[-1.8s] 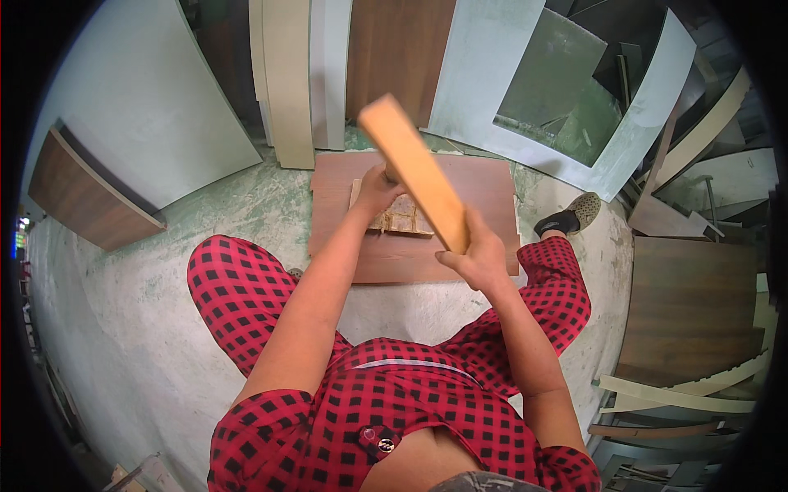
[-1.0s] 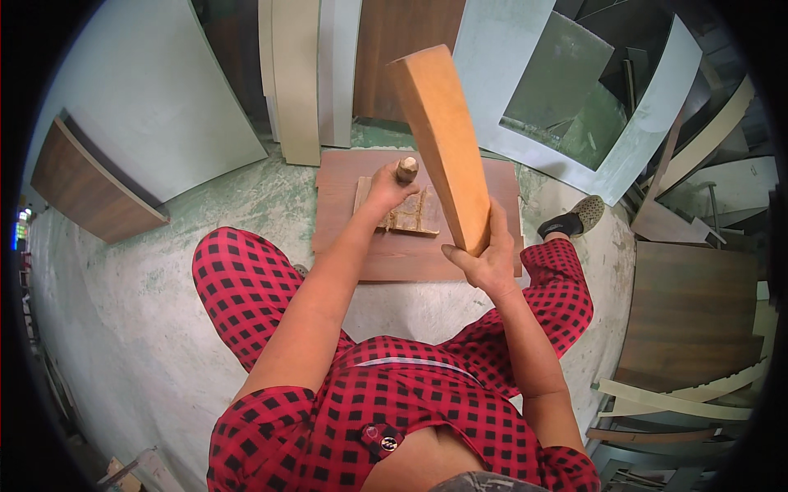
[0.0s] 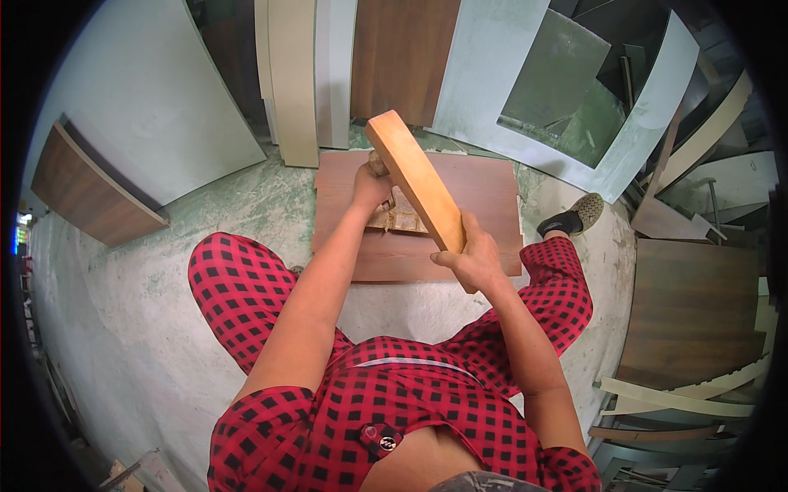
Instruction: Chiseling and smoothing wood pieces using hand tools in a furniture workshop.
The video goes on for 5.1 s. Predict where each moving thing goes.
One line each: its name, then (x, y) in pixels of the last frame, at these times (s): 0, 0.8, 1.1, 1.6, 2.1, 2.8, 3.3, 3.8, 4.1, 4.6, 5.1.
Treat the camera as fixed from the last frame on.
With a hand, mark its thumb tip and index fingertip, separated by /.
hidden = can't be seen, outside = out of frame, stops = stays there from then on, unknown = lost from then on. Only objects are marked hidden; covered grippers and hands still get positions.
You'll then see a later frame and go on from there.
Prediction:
long orange wooden mallet block: (419, 181) (435, 157) (425, 178) (423, 179) (457, 157) (422, 180) (421, 179) (418, 183) (430, 163) (433, 167) (461, 166)
wooden-handled chisel: (379, 170) (395, 171) (393, 173) (391, 173) (398, 173) (396, 180) (398, 179) (391, 184) (404, 186) (407, 186) (408, 181)
left hand: (401, 175)/(396, 168) (410, 182)/(405, 174) (410, 184)/(407, 170) (415, 183)/(406, 173) (410, 186)/(403, 181) (418, 189)/(414, 177) (417, 187)/(411, 177) (411, 190)/(408, 182) (420, 197)/(417, 182) (423, 197)/(419, 182) (419, 198)/(411, 183)
right hand: (438, 258)/(459, 215) (441, 250)/(470, 203) (440, 258)/(462, 217) (440, 258)/(460, 218) (448, 244)/(478, 200) (442, 259)/(466, 216) (439, 259)/(462, 221) (440, 261)/(463, 217) (441, 259)/(468, 208) (443, 259)/(469, 212) (451, 246)/(477, 203)

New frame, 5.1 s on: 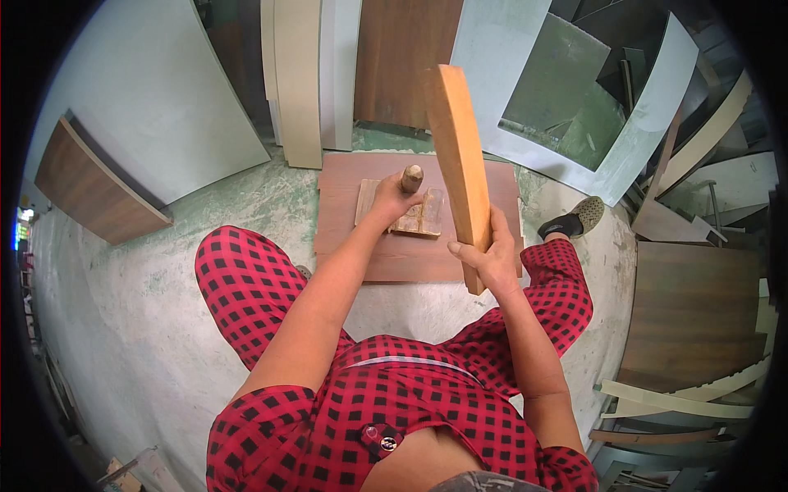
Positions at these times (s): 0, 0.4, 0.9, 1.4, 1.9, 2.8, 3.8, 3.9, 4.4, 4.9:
long orange wooden mallet block: (462, 166) (469, 166) (465, 170) (455, 173) (445, 174) (433, 182) (440, 174) (432, 186) (434, 188) (450, 181)
wooden-handled chisel: (410, 182) (404, 181) (406, 181) (407, 182) (406, 181) (405, 185) (407, 185) (404, 187) (403, 186) (387, 182)
left hand: (420, 199)/(413, 184) (415, 197)/(408, 185) (417, 200)/(410, 185) (418, 199)/(411, 185) (418, 198)/(412, 184) (423, 197)/(418, 185) (420, 201)/(418, 186) (421, 200)/(417, 188) (420, 202)/(415, 188) (399, 194)/(394, 192)
right hand: (452, 245)/(478, 203) (456, 246)/(475, 202) (454, 244)/(474, 204) (447, 249)/(473, 203) (444, 252)/(472, 205) (439, 261)/(468, 211) (446, 255)/(478, 205) (445, 265)/(471, 219) (444, 263)/(466, 220) (448, 244)/(473, 208)

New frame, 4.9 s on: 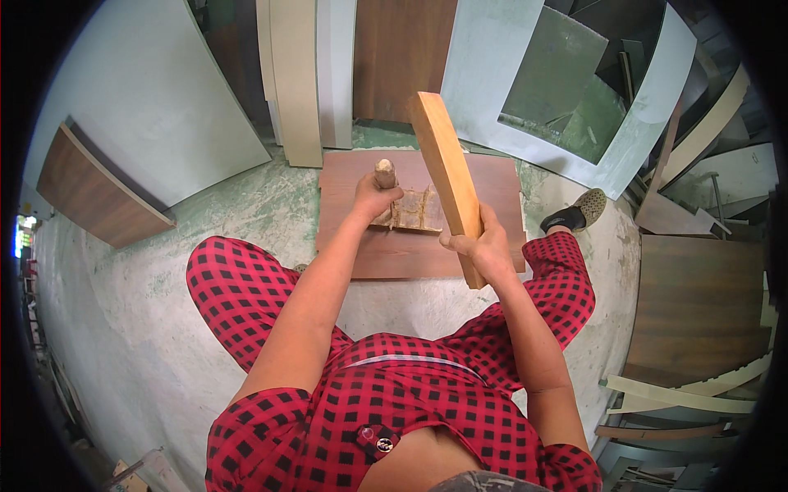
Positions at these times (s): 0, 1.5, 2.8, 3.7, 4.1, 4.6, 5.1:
long orange wooden mallet block: (448, 177) (445, 166) (429, 185) (429, 185) (432, 165) (434, 161) (428, 181)
wooden-handled chisel: (387, 180) (404, 180) (399, 181) (400, 180) (398, 179) (401, 180) (387, 178)
left hand: (399, 192)/(393, 189) (416, 197)/(409, 186) (417, 195)/(409, 186) (417, 195)/(408, 187) (412, 194)/(406, 187) (413, 195)/(408, 187) (404, 194)/(396, 186)
right hand: (447, 240)/(472, 204) (448, 250)/(479, 198) (440, 255)/(466, 208) stops

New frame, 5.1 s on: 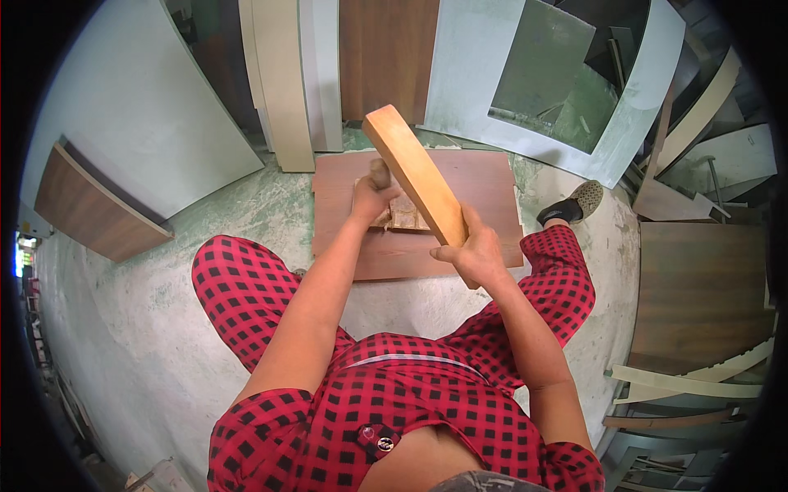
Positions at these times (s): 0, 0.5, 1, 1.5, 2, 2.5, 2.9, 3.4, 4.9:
long orange wooden mallet block: (420, 180) (421, 173) (419, 174) (416, 167) (411, 167) (455, 182) (478, 199) (472, 206) (475, 217)
wooden-handled chisel: (380, 178) (384, 180) (387, 180) (390, 181) (390, 181) (381, 182) (370, 154) (276, 181) (279, 199)
small notched wooden workpiece: (400, 210) (400, 210) (400, 210) (400, 210) (400, 210) (400, 210) (400, 210) (400, 210) (373, 213)
left hand: (398, 194)/(390, 186) (397, 192)/(389, 188) (401, 193)/(395, 184) (405, 195)/(400, 184) (407, 193)/(402, 182) (394, 196)/(388, 193) (390, 166)/(385, 153) (304, 202)/(299, 172) (303, 217)/(295, 197)
right hand: (439, 253)/(460, 204) (440, 249)/(465, 199) (441, 253)/(462, 203) (437, 253)/(463, 199) (436, 251)/(460, 197) (449, 224)/(471, 206) (462, 235)/(487, 223) (459, 245)/(481, 234) (389, 230)/(392, 228)

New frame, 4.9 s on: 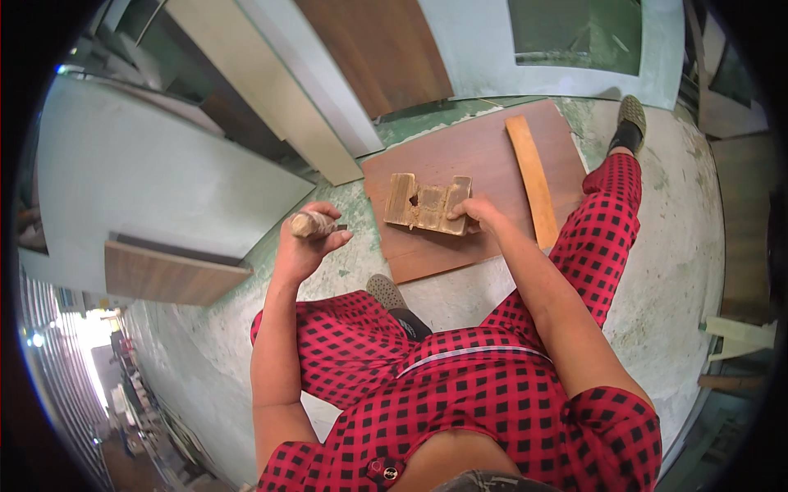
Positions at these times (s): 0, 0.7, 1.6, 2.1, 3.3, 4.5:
wooden-handled chisel: (319, 225) (309, 230) (336, 214) (338, 222) (337, 219) (420, 183)
small notched wooden workpiece: (427, 204) (378, 244) (448, 198) (443, 200) (439, 203) (459, 207)
left hand: (347, 235)/(334, 218) (335, 238)/(319, 224) (367, 232)/(352, 214) (366, 237)/(352, 222) (366, 238)/(351, 221) (437, 189)/(428, 177)
right hand: (450, 215)/(455, 211) (417, 243)/(415, 231) (483, 200)/(498, 181) (460, 221)/(451, 195) (462, 224)/(459, 215) (526, 218)/(548, 195)

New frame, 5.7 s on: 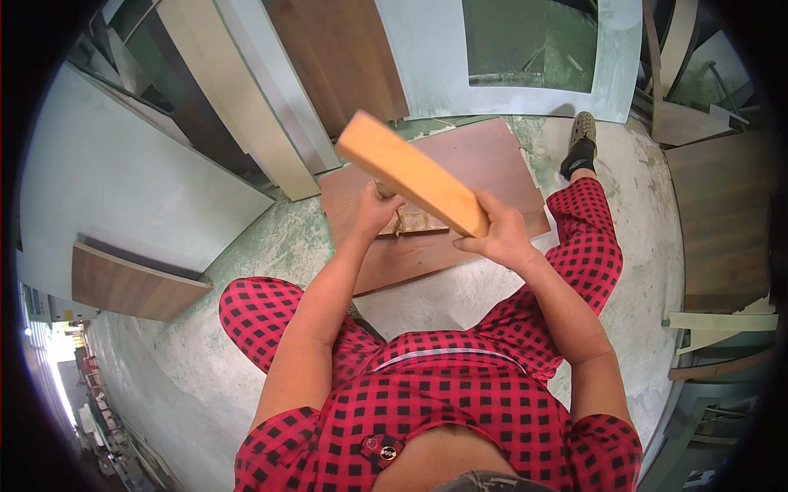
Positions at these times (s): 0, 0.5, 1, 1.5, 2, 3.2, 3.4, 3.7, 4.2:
long orange wooden mallet block: (416, 176) (415, 190) (455, 164) (412, 172) (406, 194) (424, 184) (423, 186) (425, 186) hidden
wooden-handled chisel: (385, 192) (386, 198) (377, 196) (389, 199) (390, 212) (380, 196) stops
right hand: (461, 242)/(470, 198) (464, 247)/(467, 204) (462, 220)/(474, 189) (453, 240)/(462, 190) (455, 246)/(458, 204) (446, 238)/(460, 206) stops

